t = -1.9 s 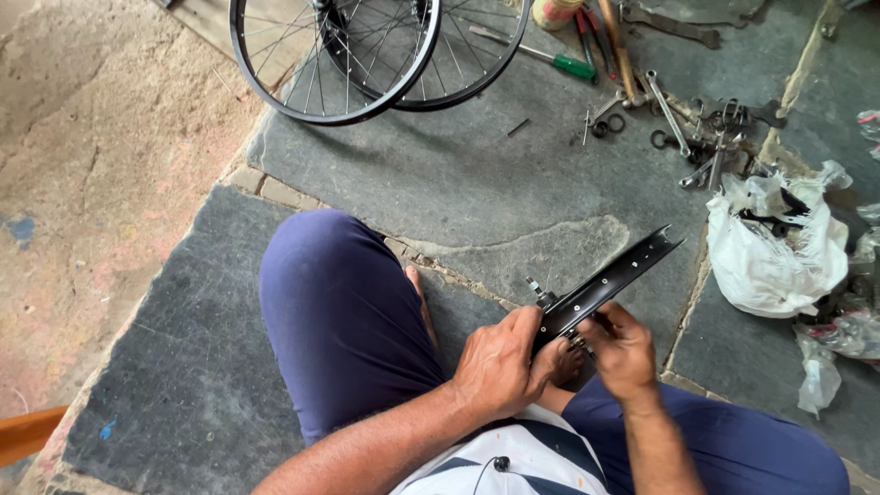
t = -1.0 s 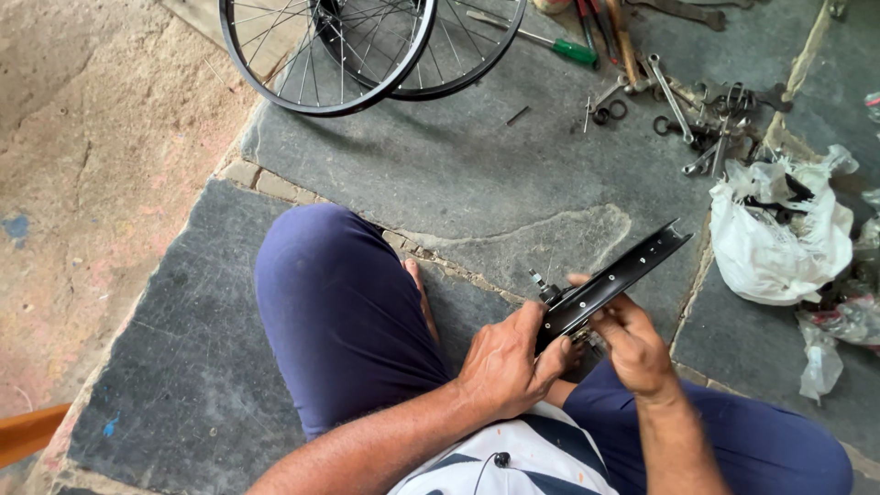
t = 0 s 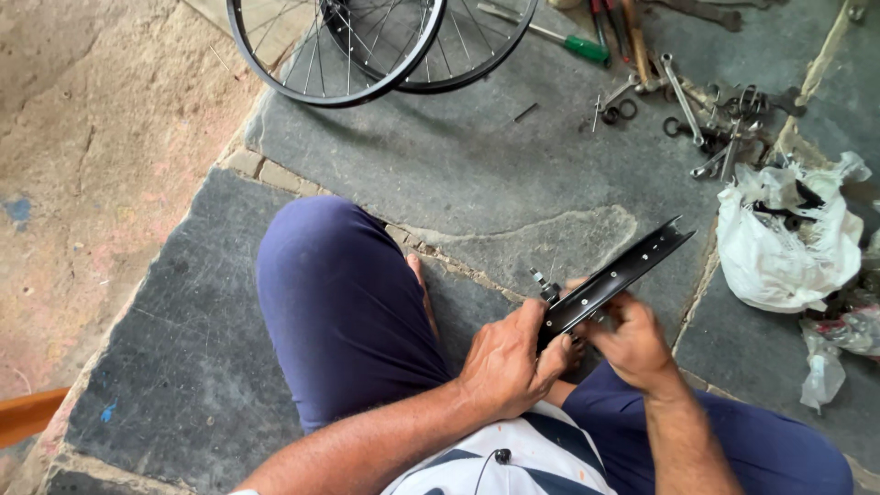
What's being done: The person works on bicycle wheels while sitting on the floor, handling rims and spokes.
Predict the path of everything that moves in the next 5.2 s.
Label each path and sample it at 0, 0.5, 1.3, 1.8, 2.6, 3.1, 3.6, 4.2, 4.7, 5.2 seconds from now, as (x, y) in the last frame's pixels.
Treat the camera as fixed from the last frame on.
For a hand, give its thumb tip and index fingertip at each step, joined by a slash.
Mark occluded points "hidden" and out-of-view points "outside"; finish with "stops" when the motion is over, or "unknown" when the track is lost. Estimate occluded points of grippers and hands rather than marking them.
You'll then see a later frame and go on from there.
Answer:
black spoked wheel with brass sprocket: (588, 296) (584, 296) (581, 296) (585, 299) (586, 302) (587, 284) (577, 288) stops
left hand: (567, 343)/(542, 317) (562, 342)/(540, 316) (561, 339)/(537, 289) (562, 343)/(539, 293) (563, 348)/(540, 294) (585, 325)/(554, 269) (555, 342)/(541, 287) (560, 339)/(520, 326) (567, 348)/(526, 332) (566, 347)/(522, 331)
right hand: (573, 322)/(573, 290) (580, 313)/(584, 299) (577, 306)/(589, 301) (573, 314)/(574, 293) (587, 327)/(576, 291) (576, 320)/(571, 305) (590, 323)/(593, 311) (569, 294)/(586, 299) (588, 318)/(593, 283) (549, 311)/(543, 282)

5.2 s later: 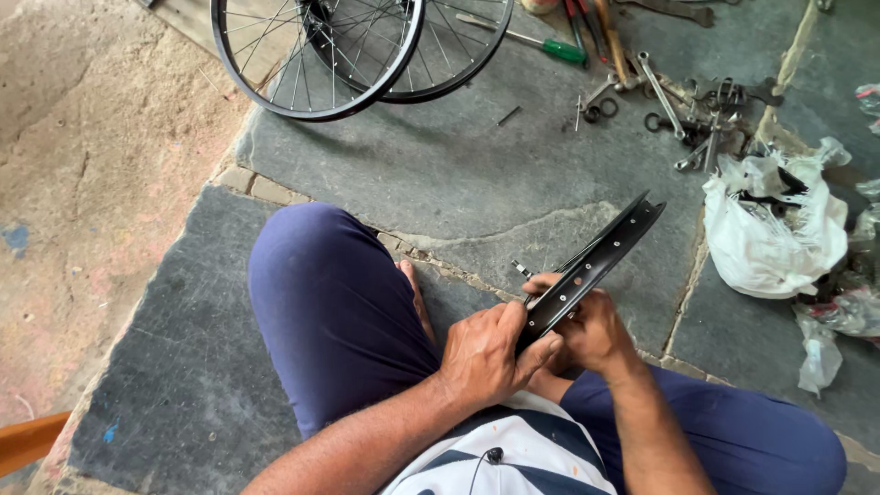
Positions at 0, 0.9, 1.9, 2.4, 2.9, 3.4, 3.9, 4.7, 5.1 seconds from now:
black spoked wheel with brass sprocket: (564, 290) (563, 286) (562, 288) (558, 287) (558, 288) (561, 287) (561, 289) (544, 237) (541, 233)
left hand: (559, 346)/(516, 332) (560, 340)/(517, 328) (559, 342)/(517, 330) (551, 338)/(511, 328) (553, 342)/(512, 330) (552, 340)/(514, 327) (548, 339)/(529, 307) (544, 185)/(524, 189) (519, 200)/(507, 214)
right hand: (542, 311)/(536, 283) (554, 313)/(570, 290) (536, 295)/(538, 280) (552, 312)/(556, 285) (552, 311)/(558, 292) (554, 306)/(563, 290) (594, 281)/(583, 282) (565, 251)/(552, 258) (569, 233)/(560, 234)

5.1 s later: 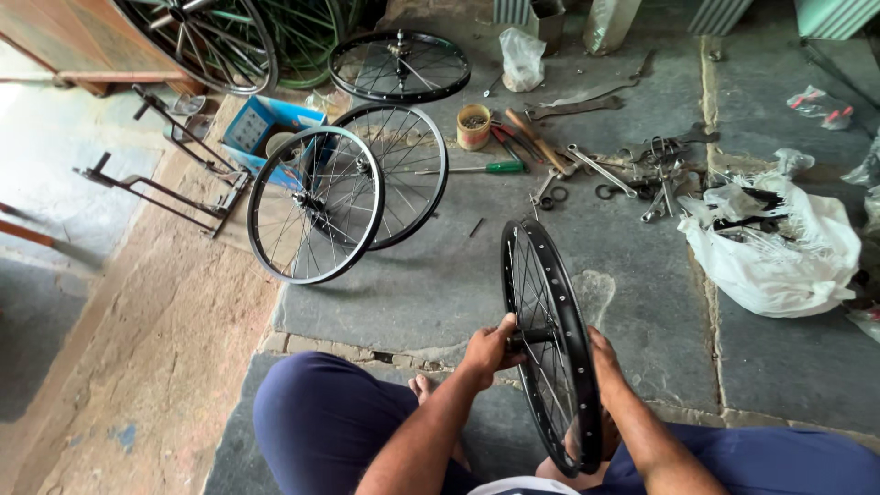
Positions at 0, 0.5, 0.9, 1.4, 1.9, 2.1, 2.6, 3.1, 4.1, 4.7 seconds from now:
black spoked wheel with brass sprocket: (547, 338) (569, 314) (560, 317) (531, 324) (530, 324) (530, 323) (531, 328) (532, 294) (130, 283) (233, 494)
left hand: (512, 316)/(511, 331) (520, 303)/(522, 302) (514, 306)/(514, 320) (493, 313)/(500, 326) (491, 311)/(495, 323) (491, 310)/(496, 323) (496, 306)/(489, 318) (553, 312)/(542, 245) (54, 315)/(4, 310) outside
right hand: (576, 330)/(569, 333) (595, 309)/(588, 320) (591, 312)/(587, 324) (563, 318)/(559, 328) (561, 319)/(556, 330) (562, 320)/(557, 329) (562, 326)/(561, 340) (531, 336)/(523, 330) (520, 353)/(521, 348) (481, 393)/(487, 381)

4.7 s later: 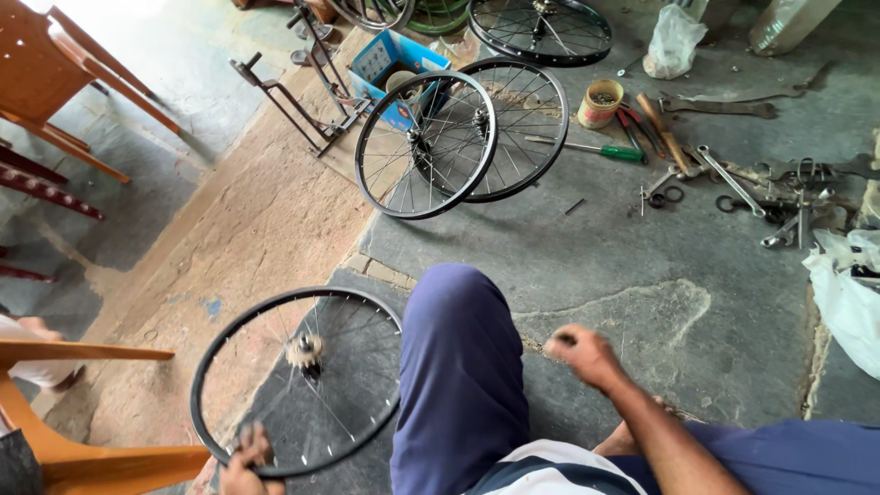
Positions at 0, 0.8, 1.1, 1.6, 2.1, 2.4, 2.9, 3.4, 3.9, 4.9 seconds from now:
black spoked wheel with brass sprocket: (305, 366) (368, 357) stops
black spoked wheel: (540, 21) (540, 21) (540, 21) (540, 21) (556, 21) (549, 24) outside (706, 135) (696, 297) (701, 255)
right hand: (548, 346)/(554, 338) (552, 447)/(531, 418) (563, 417)/(548, 382) (624, 290)/(664, 257) (619, 288)/(663, 254) (618, 289)/(661, 253) (626, 293)/(672, 251) (613, 354)/(640, 355) (767, 303)/(770, 288) (711, 276)/(716, 276)

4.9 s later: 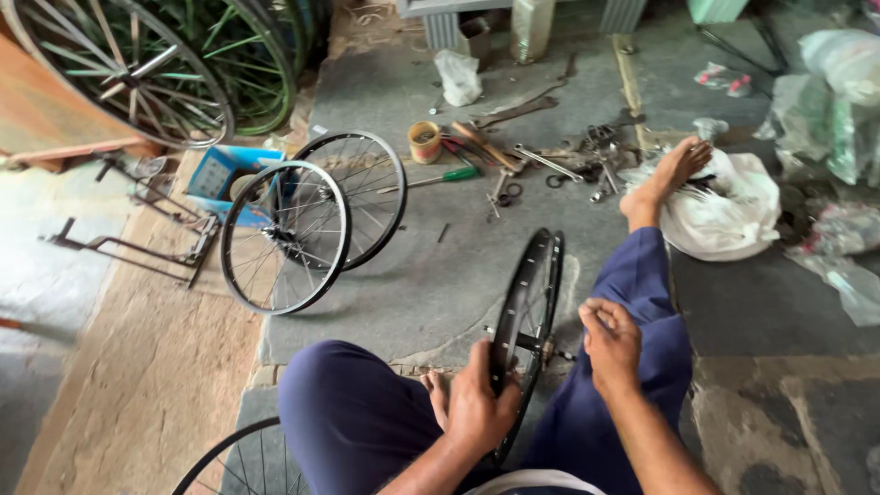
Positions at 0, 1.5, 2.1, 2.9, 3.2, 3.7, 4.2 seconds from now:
black spoked wheel: (525, 344) (527, 362) (528, 374) (530, 365) (530, 366) (509, 382) (514, 386)
small silver threaded ring: hidden (581, 365) (594, 357) (548, 369) (549, 372) hidden hidden
left hand: (514, 377)/(499, 352) (535, 434)/(512, 377) (528, 443)/(507, 411) (524, 432)/(502, 405) (522, 432)/(501, 406) (529, 448)/(497, 434) (534, 455)/(508, 445)
right hand: (580, 306)/(585, 301) (549, 374)/(555, 333) (585, 358)/(584, 351) (540, 387)/(545, 369) (537, 387)/(541, 366) (552, 381)/(553, 365) (547, 392)/(547, 366)

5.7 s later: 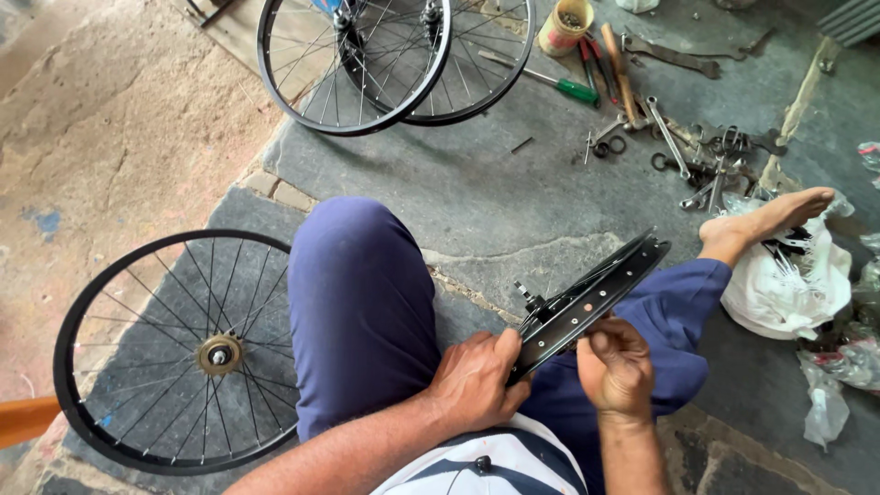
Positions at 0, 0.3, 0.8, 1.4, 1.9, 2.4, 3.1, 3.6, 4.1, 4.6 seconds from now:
black spoked wheel: (571, 316) (570, 312) (570, 315) (573, 318) (573, 314) (560, 332) (552, 343) stops
left hand: (525, 383)/(507, 355) (525, 381)/(507, 355) (529, 382)/(509, 359) (527, 392)/(511, 367) (551, 374)/(524, 350) (517, 393)/(497, 368) (522, 410)/(507, 381) (519, 407)/(505, 378) stops
right hand: (586, 341)/(586, 317) (551, 332)/(563, 305) (552, 343)/(568, 303) (599, 347)/(604, 323) (573, 335)/(567, 307) (557, 367)/(554, 342) (561, 370)/(573, 343) (557, 370)/(568, 352) (548, 366)/(564, 344) (548, 367)/(551, 339)

